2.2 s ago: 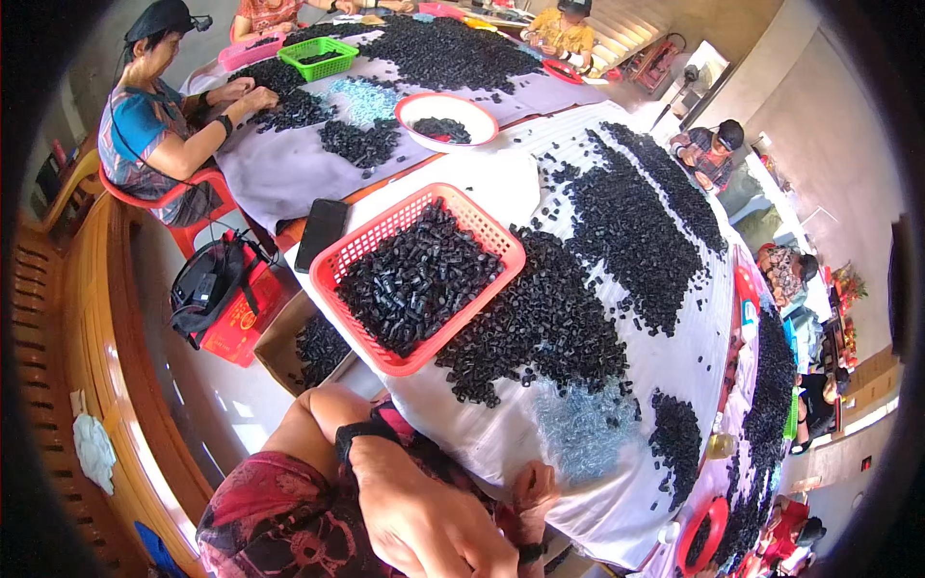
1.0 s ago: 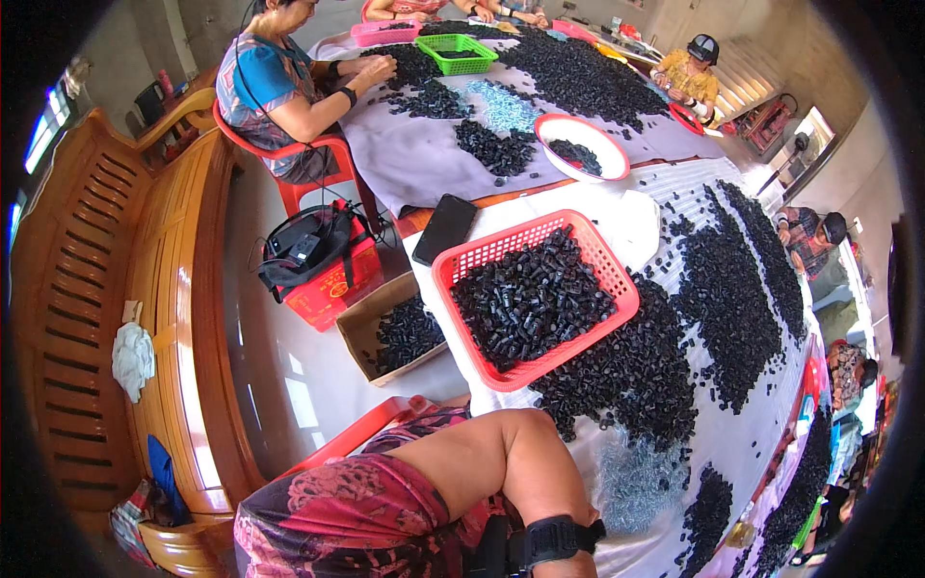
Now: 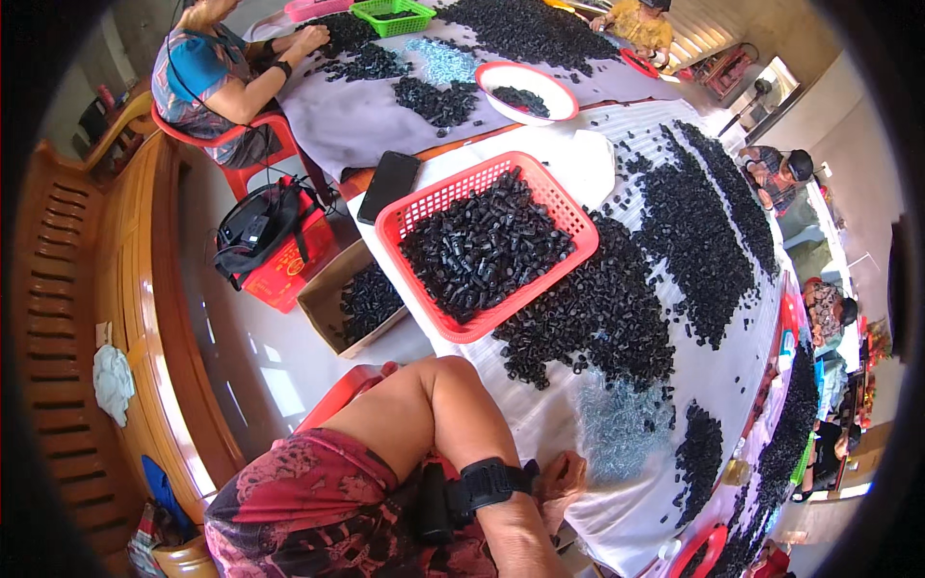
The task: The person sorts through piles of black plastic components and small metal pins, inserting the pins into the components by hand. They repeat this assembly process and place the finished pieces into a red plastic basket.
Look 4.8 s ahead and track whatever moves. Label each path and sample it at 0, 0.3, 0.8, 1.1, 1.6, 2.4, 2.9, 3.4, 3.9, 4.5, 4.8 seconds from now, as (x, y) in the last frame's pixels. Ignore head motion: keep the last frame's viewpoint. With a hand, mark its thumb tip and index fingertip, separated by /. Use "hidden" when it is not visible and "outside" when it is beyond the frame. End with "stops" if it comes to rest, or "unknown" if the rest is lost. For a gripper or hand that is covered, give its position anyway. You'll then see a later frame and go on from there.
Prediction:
crumpled white tissue: hidden hidden hidden (567, 321) (483, 141) (535, 108) hidden hidden hidden hidden hidden
white folded cloth: (584, 165) (584, 165) (584, 165) (584, 165) (584, 165) (584, 165) (591, 167) (580, 160) (564, 143) (571, 153) (573, 152)
left hand: outside outside outside (544, 326)/(547, 318) (471, 141)/(482, 132) (519, 104)/(526, 95) (583, 176)/(571, 168) (567, 176)/(556, 164) (559, 133)/(551, 127) (559, 161)/(565, 154) (492, 407)/(524, 400)

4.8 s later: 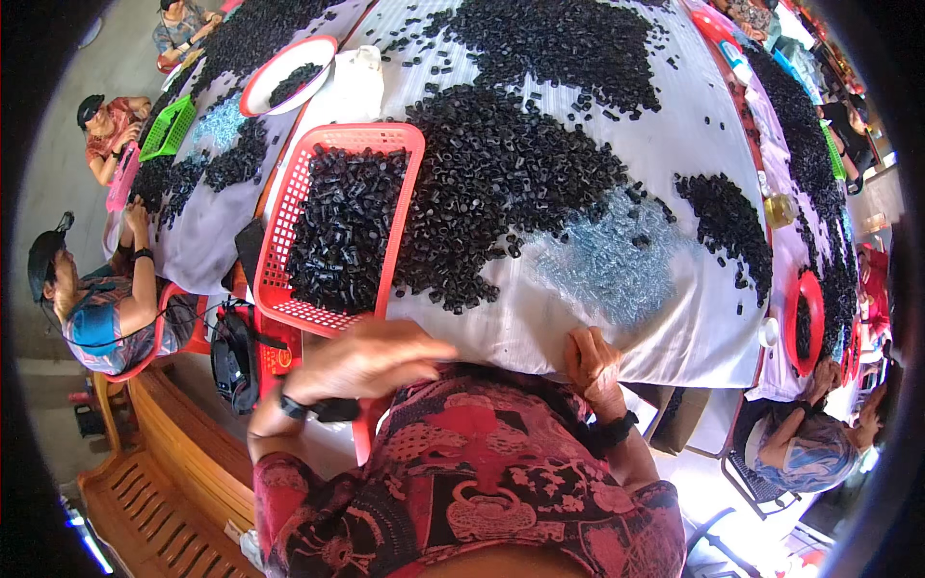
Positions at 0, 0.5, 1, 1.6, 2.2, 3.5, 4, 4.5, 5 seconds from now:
left hand: (433, 379)/(452, 353) (454, 302)/(455, 294) (462, 304)/(464, 298) (452, 300)/(455, 295) (451, 308)/(456, 302) (442, 307)/(450, 299) (454, 312)/(458, 304) (462, 312)/(461, 304) (464, 312)/(462, 306)
right hand: (574, 340)/(576, 339) (574, 337)/(576, 338) (575, 338)/(579, 339) (566, 339)/(571, 336) (706, 297)/(713, 293) (752, 247)/(765, 246) (727, 242)/(744, 237) (732, 241)/(743, 234) (755, 240)/(747, 239)

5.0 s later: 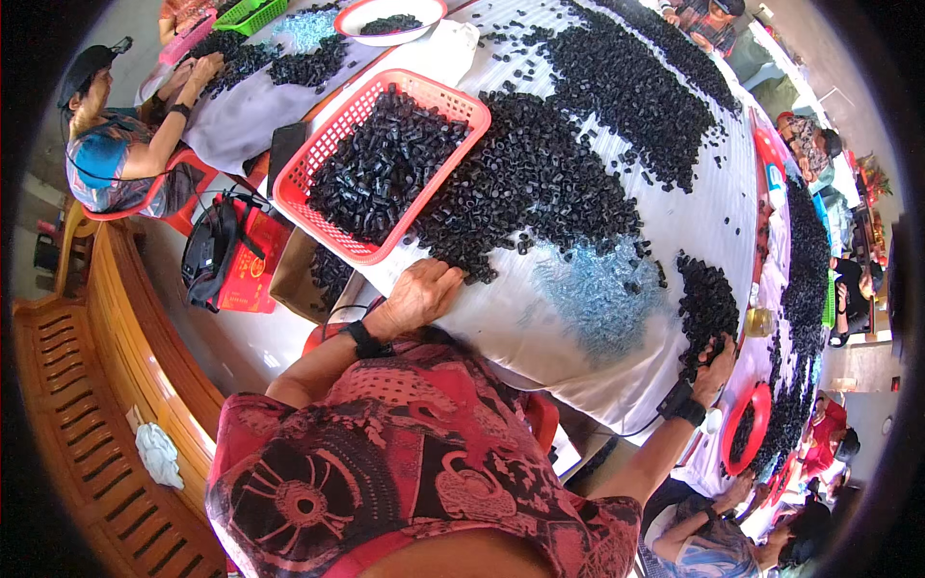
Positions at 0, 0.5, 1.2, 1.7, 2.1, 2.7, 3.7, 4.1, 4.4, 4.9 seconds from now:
handful of black plastic components: (710, 351) (568, 238) hidden hidden hidden hidden hidden hidden hidden hidden
right hand: (729, 336)/(722, 333) (576, 210)/(568, 213) (583, 183)/(572, 179) (705, 361)/(708, 363) (719, 361)/(728, 366) (692, 350)/(715, 348) (684, 329)/(712, 332) (696, 334)/(710, 337) (695, 329)/(706, 331) (701, 329)/(711, 331)

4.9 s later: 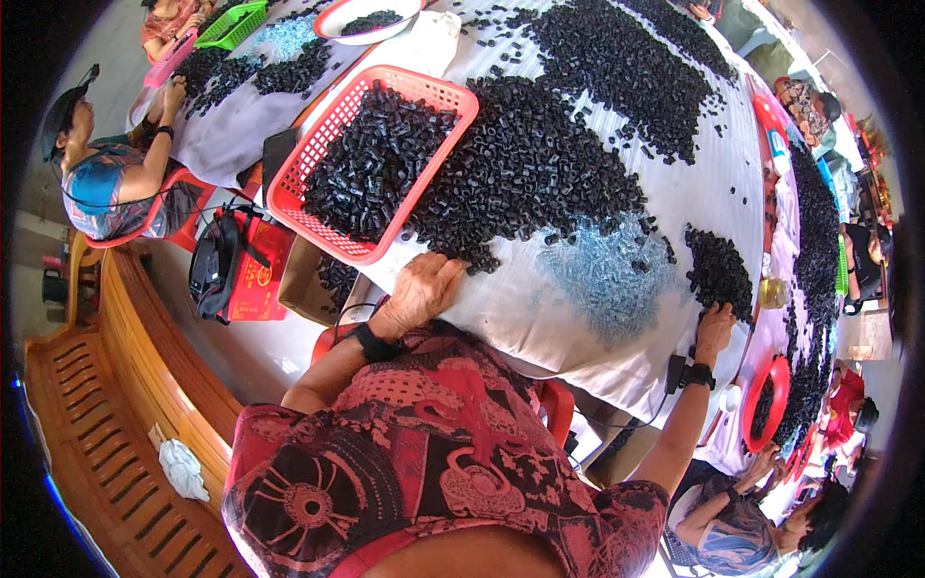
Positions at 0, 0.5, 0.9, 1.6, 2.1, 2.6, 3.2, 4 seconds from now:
handful of black plastic components: hidden hidden (707, 322) (562, 171) hidden hidden hidden hidden
right hand: (715, 304)/(724, 306) (713, 305)/(726, 305) (727, 311)/(727, 312) (549, 169)/(550, 172) (562, 139)/(560, 150) (700, 282)/(711, 286) (687, 298)/(723, 306) (704, 282)/(714, 288)

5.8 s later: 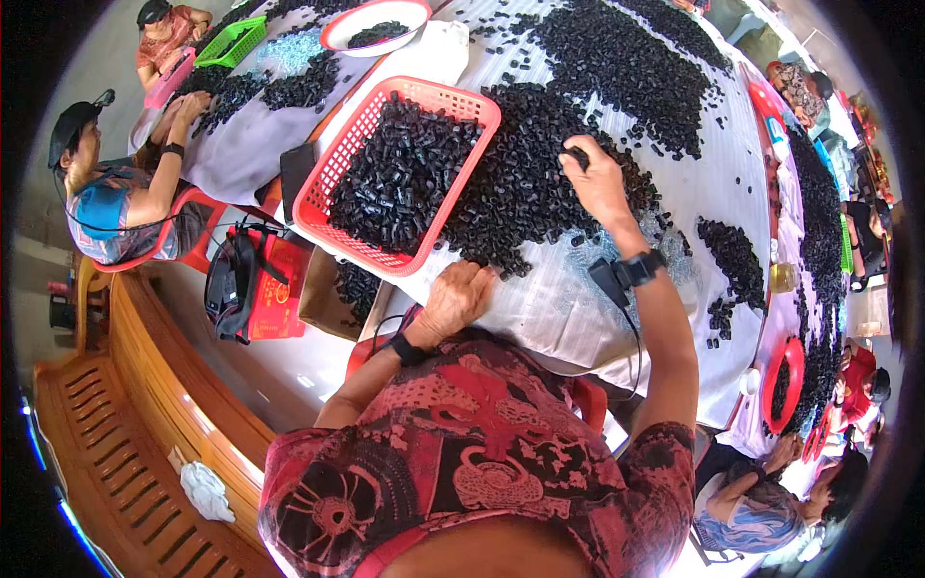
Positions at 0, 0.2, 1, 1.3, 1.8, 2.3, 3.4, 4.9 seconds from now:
handful of black plastic components: (577, 156) (546, 152) hidden hidden hidden hidden hidden hidden
right hand: (565, 155)/(568, 145) (538, 153)/(543, 136) (632, 185)/(640, 179) (709, 311)/(738, 317) (709, 282)/(731, 281) (716, 276)/(723, 278) (621, 208)/(620, 210) (710, 297)/(722, 307)

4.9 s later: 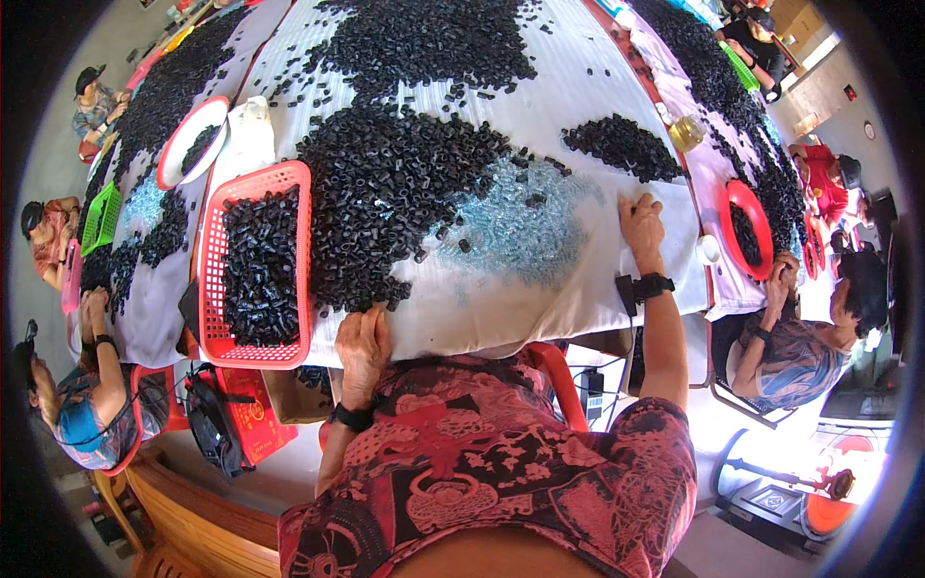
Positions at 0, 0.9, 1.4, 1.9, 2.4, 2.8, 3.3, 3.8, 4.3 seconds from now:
left hand: (380, 316)/(377, 311) (387, 316)/(383, 308) (389, 320)/(386, 315) (377, 324)/(373, 321) (369, 336)/(364, 334) (396, 315)/(388, 310) (400, 309)/(395, 301) (403, 309)/(405, 300) (401, 293)/(402, 278)
right hand: (623, 198)/(642, 200) (458, 156)/(461, 155) (465, 202)/(465, 200) (477, 276)/(475, 273) (445, 264)/(452, 256) (456, 262)/(457, 258) (457, 277)/(453, 271) (454, 301)/(453, 296) (463, 307)/(462, 301)

